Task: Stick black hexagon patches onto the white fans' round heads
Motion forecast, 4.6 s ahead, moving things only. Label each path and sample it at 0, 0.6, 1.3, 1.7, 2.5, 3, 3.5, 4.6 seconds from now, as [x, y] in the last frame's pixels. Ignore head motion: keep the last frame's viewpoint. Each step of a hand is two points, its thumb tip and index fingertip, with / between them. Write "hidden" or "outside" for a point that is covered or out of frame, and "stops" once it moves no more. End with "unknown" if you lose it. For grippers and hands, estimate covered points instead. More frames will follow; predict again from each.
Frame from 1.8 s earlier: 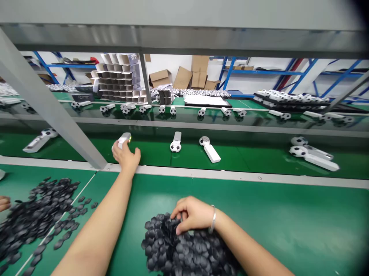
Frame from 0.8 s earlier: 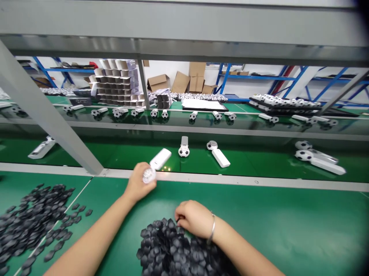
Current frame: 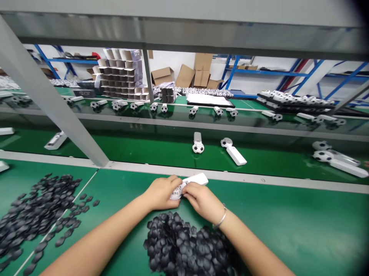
white handheld fan: [188, 186] [190, 185] [185, 177] [185, 178] [177, 181] [180, 183] [172, 182] [169, 187]
left hand: [178, 202]/[181, 188] [183, 202]/[183, 188] [177, 189]/[178, 177] [177, 197]/[184, 179] [177, 212]/[182, 190] [178, 204]/[185, 190] [180, 201]/[180, 178] [182, 208]/[182, 188]
right hand: [186, 195]/[182, 197] [183, 196]/[184, 199] [177, 225]/[176, 224] [186, 212]/[184, 217] [182, 198]/[181, 200] [186, 200]/[183, 201] [189, 206]/[185, 207] [180, 199]/[175, 198]

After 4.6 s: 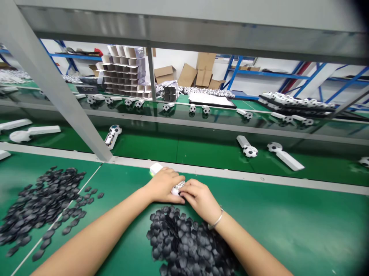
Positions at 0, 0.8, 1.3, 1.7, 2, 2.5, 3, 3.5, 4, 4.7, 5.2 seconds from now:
white handheld fan: [172, 182] [169, 176] [171, 180] [177, 186] [179, 184] [175, 188] [180, 180] [202, 149] [273, 165] stops
white handheld fan: [112, 136] [112, 136] [112, 136] [112, 136] [112, 136] [112, 136] [112, 136] [112, 136] [144, 139] [181, 189] [191, 194]
left hand: [184, 202]/[184, 183] [182, 188]/[183, 175] [178, 191]/[182, 173] [183, 194]/[182, 177] [179, 192]/[182, 177] [182, 194]/[184, 174] [184, 190]/[188, 171] [167, 162]/[165, 152] [147, 149]/[143, 142] [168, 163]/[165, 160] [161, 185]/[170, 176]
right hand: [183, 193]/[178, 193] [178, 216]/[179, 217] [187, 200]/[183, 200] [186, 188]/[181, 185] [180, 191]/[173, 189] [184, 187]/[184, 176] [183, 183]/[185, 175] [202, 163]/[206, 157] [184, 191]/[185, 188] [170, 214]/[170, 211] [168, 204]/[164, 206]

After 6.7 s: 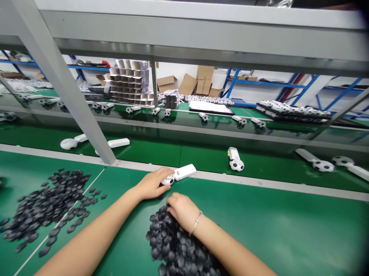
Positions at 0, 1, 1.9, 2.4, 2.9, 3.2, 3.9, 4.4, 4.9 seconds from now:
white handheld fan: [179, 175] [178, 174] [171, 169] [160, 174] [162, 183] [161, 183] [158, 181] [160, 188] [164, 190]
left hand: [169, 187]/[176, 173] [169, 190]/[176, 175] [168, 184]/[174, 176] [171, 188]/[166, 175] [175, 198]/[176, 179] [175, 199]/[177, 180] [173, 192]/[177, 182] [177, 199]/[176, 179] [178, 203]/[178, 184]
right hand: [169, 208]/[169, 207] [166, 210]/[163, 211] [173, 193]/[172, 194] [172, 201]/[170, 201] [182, 187]/[180, 189] [178, 191]/[177, 192] [178, 218]/[173, 216] [181, 206]/[176, 207] [179, 196]/[180, 199]

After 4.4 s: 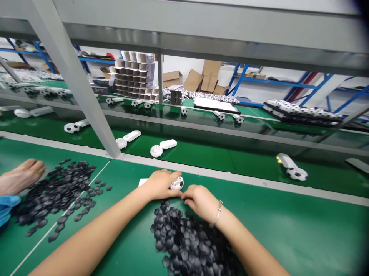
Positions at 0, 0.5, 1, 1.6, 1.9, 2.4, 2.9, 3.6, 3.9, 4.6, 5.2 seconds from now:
white handheld fan: [168, 183] [172, 185] [174, 184] [166, 150] [166, 144] [195, 147] stops
white handheld fan: [128, 140] [128, 140] [128, 140] [128, 140] [128, 140] [163, 139] [181, 154] [200, 179] [201, 178] [192, 168] [182, 175]
left hand: [181, 194]/[181, 175] [182, 199]/[183, 180] [180, 199]/[182, 181] [156, 156]/[157, 147] [153, 154]/[151, 144] [157, 149]/[151, 138] [163, 165]/[158, 154] [180, 195]/[183, 181] [183, 197]/[184, 180] [181, 183]/[179, 173] [180, 207]/[178, 187]
right hand: [186, 201]/[180, 202] [184, 192]/[184, 195] [181, 190]/[185, 192] [184, 214]/[188, 211] [183, 211]/[179, 209] [182, 204]/[177, 204] [180, 197]/[178, 193] [183, 188]/[178, 190] [183, 189]/[180, 190] [180, 215]/[178, 217] [186, 196]/[181, 194]

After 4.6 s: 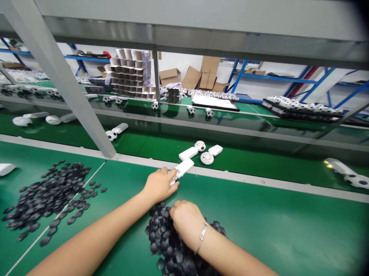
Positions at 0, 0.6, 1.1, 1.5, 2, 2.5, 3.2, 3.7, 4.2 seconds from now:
white handheld fan: [181, 170] [170, 178] [174, 177] [171, 172] [169, 168] [166, 180] [159, 173] [159, 178] [172, 184]
left hand: [177, 183]/[175, 173] [175, 208]/[174, 187] [179, 208]/[175, 189] [173, 192]/[174, 182] [174, 185]/[172, 176] [179, 200]/[180, 181] [171, 183]/[175, 174] [174, 187]/[176, 173] [175, 198]/[180, 174]
right hand: [175, 216]/[174, 218] [182, 197]/[176, 194] [175, 197]/[174, 199] [175, 208]/[172, 206] [180, 194]/[176, 194] [180, 189]/[175, 190] [171, 207]/[166, 208] [168, 214]/[165, 216] [177, 189]/[172, 190]

